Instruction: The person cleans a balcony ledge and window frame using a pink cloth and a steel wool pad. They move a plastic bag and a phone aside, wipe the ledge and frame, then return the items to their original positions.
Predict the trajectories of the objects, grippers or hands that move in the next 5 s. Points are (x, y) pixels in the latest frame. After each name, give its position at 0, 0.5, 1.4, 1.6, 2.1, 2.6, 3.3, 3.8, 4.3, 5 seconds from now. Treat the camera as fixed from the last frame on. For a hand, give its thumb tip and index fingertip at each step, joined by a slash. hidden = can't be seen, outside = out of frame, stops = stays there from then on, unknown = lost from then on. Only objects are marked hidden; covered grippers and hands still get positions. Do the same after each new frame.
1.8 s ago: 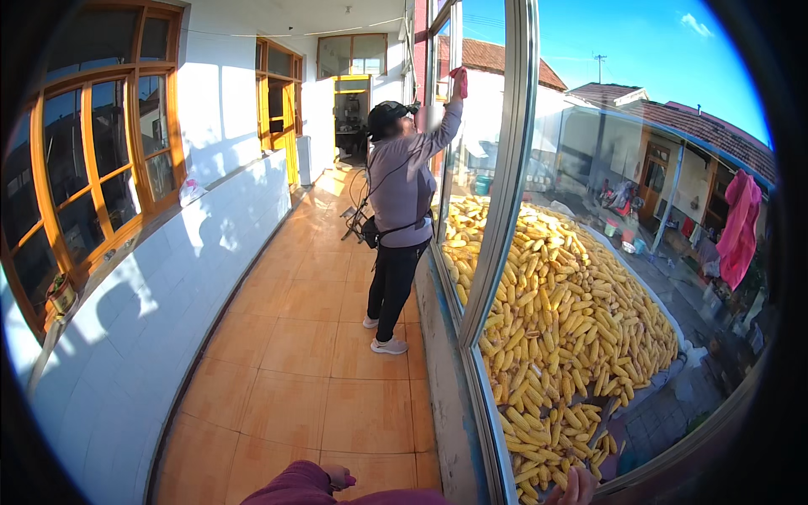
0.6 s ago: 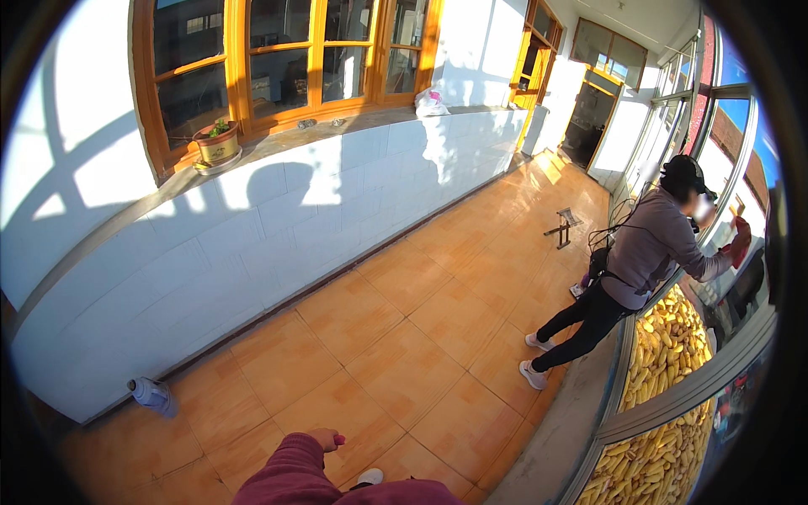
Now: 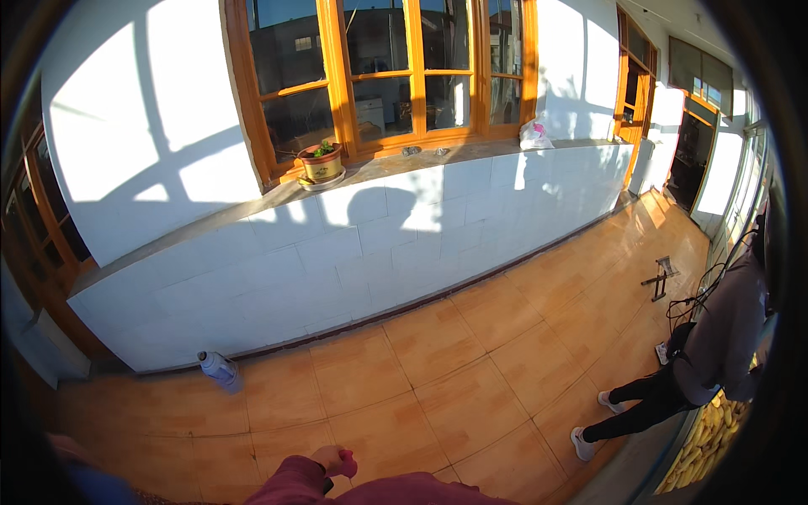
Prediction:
pink cloth: (347, 463) (349, 461) (439, 327) (435, 326) (462, 270) (458, 247) (372, 167) (361, 183) stops
left hand: (350, 464)/(344, 463) (346, 453)/(340, 449) (412, 314)/(426, 315) (417, 319)/(428, 319) (460, 281)/(454, 266) (465, 260)/(457, 228) (378, 176)/(370, 162) (370, 189)/(362, 180) (363, 188)/(359, 182) (362, 186)/(359, 182)
right hand: (526, 473)/(525, 473) (527, 446)/(525, 448) (446, 321)/(436, 327) (451, 306)/(439, 310) (461, 264)/(450, 267) (452, 245)/(444, 244) (436, 202)/(432, 202) (452, 169)/(449, 160) (429, 163)/(426, 158) (429, 159)/(426, 152)

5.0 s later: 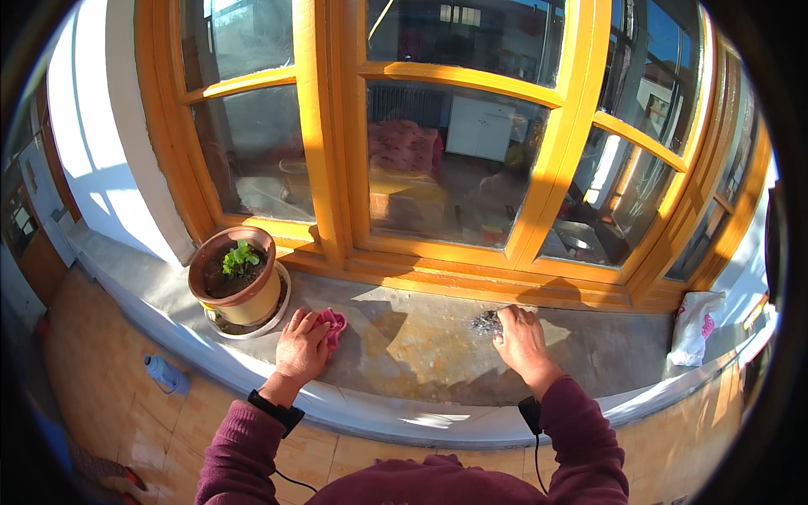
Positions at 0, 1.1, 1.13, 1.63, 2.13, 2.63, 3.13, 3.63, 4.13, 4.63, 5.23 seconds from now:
pink cloth: (328, 328) (463, 308) (475, 310) (547, 344) (299, 323) (339, 331) (577, 363) (496, 338) (361, 292) (486, 307) (607, 318)
steel wool pads: (489, 324) (586, 360) (586, 359) (587, 358) (591, 359) (595, 358) (639, 352) (648, 352) (652, 353) (656, 355) (665, 363)
left hand: (323, 339)/(327, 324) (461, 331)/(459, 310) (474, 333)/(473, 312) (536, 359)/(543, 346) (301, 336)/(304, 320) (339, 349)/(339, 332) (573, 380)/(578, 361) (490, 354)/(495, 337) (372, 315)/(361, 298) (490, 331)/(480, 313) (608, 331)/(603, 321)
right hand: (502, 333)/(503, 316) (572, 373)/(587, 355) (572, 373)/(587, 355) (576, 372)/(589, 353) (584, 369)/(596, 351) (582, 368)/(597, 351) (621, 359)/(630, 346) (639, 363)/(648, 345) (644, 365)/(653, 349) (640, 367)/(650, 349) (650, 377)/(658, 356)

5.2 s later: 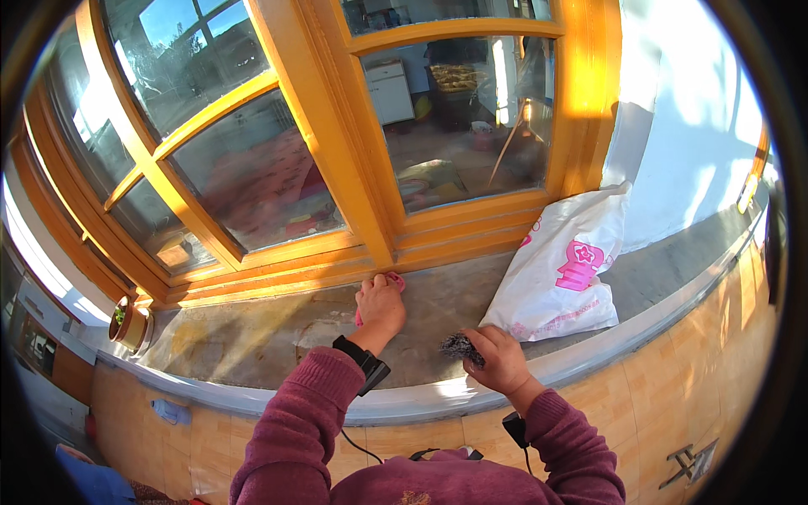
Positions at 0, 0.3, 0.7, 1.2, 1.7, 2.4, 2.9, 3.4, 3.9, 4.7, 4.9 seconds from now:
pink cloth: (393, 283) (435, 302) (263, 323) (422, 354) (256, 324) (480, 273) (420, 362) (430, 322) (440, 341) (444, 342) (454, 348)
steel wool pads: (461, 348) (467, 344) (474, 339) (477, 336) (467, 341) (483, 345) (495, 335) (489, 332) (610, 272) (567, 165) (469, 135)
white plastic bag with pink print: (562, 269) (562, 269) (562, 269) (562, 269) (562, 269) (562, 269) (562, 269) (562, 269) (562, 269) (530, 283) (438, 293)
left hand: (393, 300)/(390, 287) (424, 322)/(427, 302) (271, 335)/(268, 324) (408, 373)/(410, 352) (266, 340)/(261, 333) (478, 285)/(479, 272) (406, 380)/(418, 360) (423, 340)/(422, 319) (434, 361)/(438, 341) (436, 361)/(440, 342) (446, 360)/(450, 338)
right hand: (468, 361)/(464, 331) (475, 356)/(470, 329) (481, 349)/(476, 324) (483, 344)/(478, 322) (473, 353)/(470, 327) (479, 355)/(487, 325) (486, 345)/(499, 318) (482, 342)/(494, 319) (589, 285)/(626, 250) (564, 183)/(564, 167) (469, 152)/(463, 117)

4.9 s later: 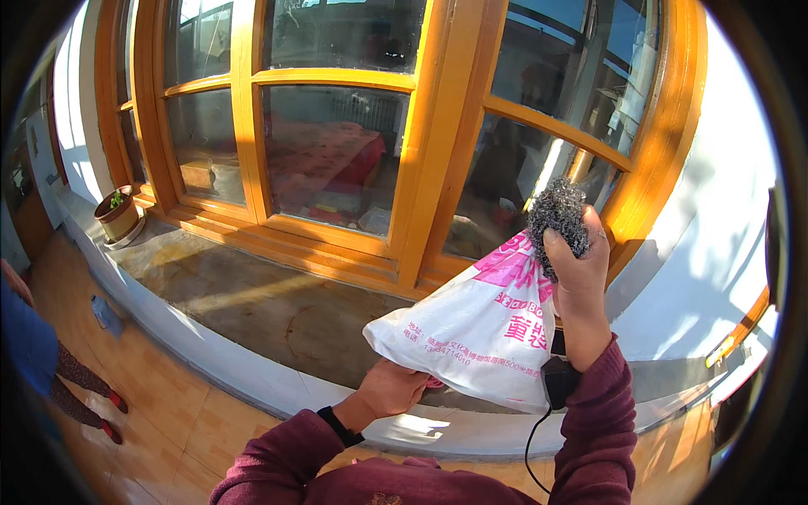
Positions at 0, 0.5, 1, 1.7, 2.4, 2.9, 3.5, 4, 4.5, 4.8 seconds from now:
pink cloth: (433, 381) (440, 375) (439, 376) (437, 377) (423, 368) (419, 364) (427, 365) (434, 367) (440, 368) (442, 368)
steel wool pads: (558, 221) (328, 179) (346, 249) (372, 297) stops
white plastic bag with pink print: (480, 322) (300, 277) (300, 287) stops
black phone in light case: (558, 342) (558, 342) (558, 342) (558, 342) (532, 336) (524, 333) (526, 339) (403, 290) (378, 258) (383, 256)
left hand: (422, 388)/(433, 371) (431, 390)/(436, 377) (428, 393)/(434, 382) (425, 390)/(433, 372) (411, 382)/(421, 369) (408, 377)/(420, 362) (416, 380)/(425, 366) (424, 383)/(430, 367) (432, 384)/(435, 371) (431, 384)/(431, 370)
right hand: (546, 231)/(551, 204) (328, 202)/(340, 172) (348, 267)/(354, 219) (430, 342)/(441, 319) (546, 362)/(565, 332) (529, 357)/(551, 321) (531, 364)/(544, 337) (402, 307)/(419, 296) (360, 249)/(369, 257) (360, 242)/(368, 244)

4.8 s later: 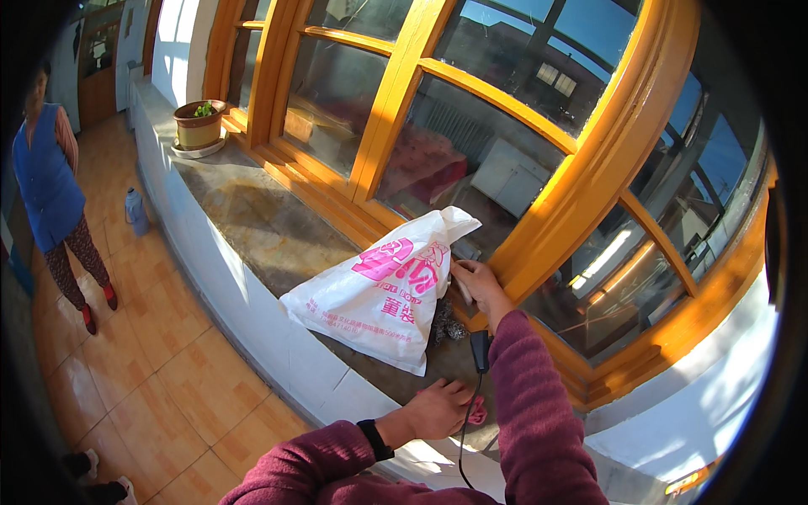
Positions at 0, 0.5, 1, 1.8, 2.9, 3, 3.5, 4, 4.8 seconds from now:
pink cloth: (476, 409) (473, 408) (459, 384) (572, 467) (555, 407) (555, 407) (554, 445) (557, 417) (556, 439)
left hand: (461, 421)/(465, 408) (460, 418)/(468, 408) (446, 395)/(459, 384) (565, 477)/(573, 466) (553, 423)/(549, 411) (553, 423)/(552, 413) (546, 451)/(553, 444) (549, 419)/(554, 411) (546, 448)/(549, 440)
right hand: (447, 262)/(449, 266) (454, 288)/(468, 273) (573, 452)/(575, 455) (589, 468)/(604, 463) stops

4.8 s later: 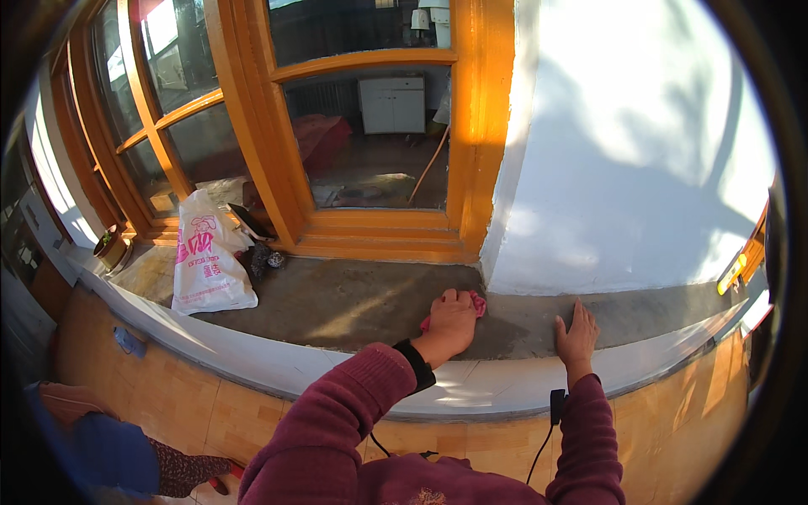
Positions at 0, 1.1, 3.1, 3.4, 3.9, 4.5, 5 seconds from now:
pink cloth: (470, 306) (364, 298) (469, 334) (453, 316) (521, 306) (635, 298) (642, 321)
left hand: (461, 320)/(464, 310) (364, 312)/(363, 298) (457, 329)/(444, 302) (462, 327)/(448, 300) (526, 312)/(512, 305) (636, 310)/(633, 301) (640, 336)/(646, 321)
right hand: (558, 320)/(579, 301) (549, 323)/(572, 301) (644, 308)/(658, 300) (645, 307)/(659, 299) (638, 309)/(653, 301) (650, 313)/(651, 300) (668, 304)/(677, 295)

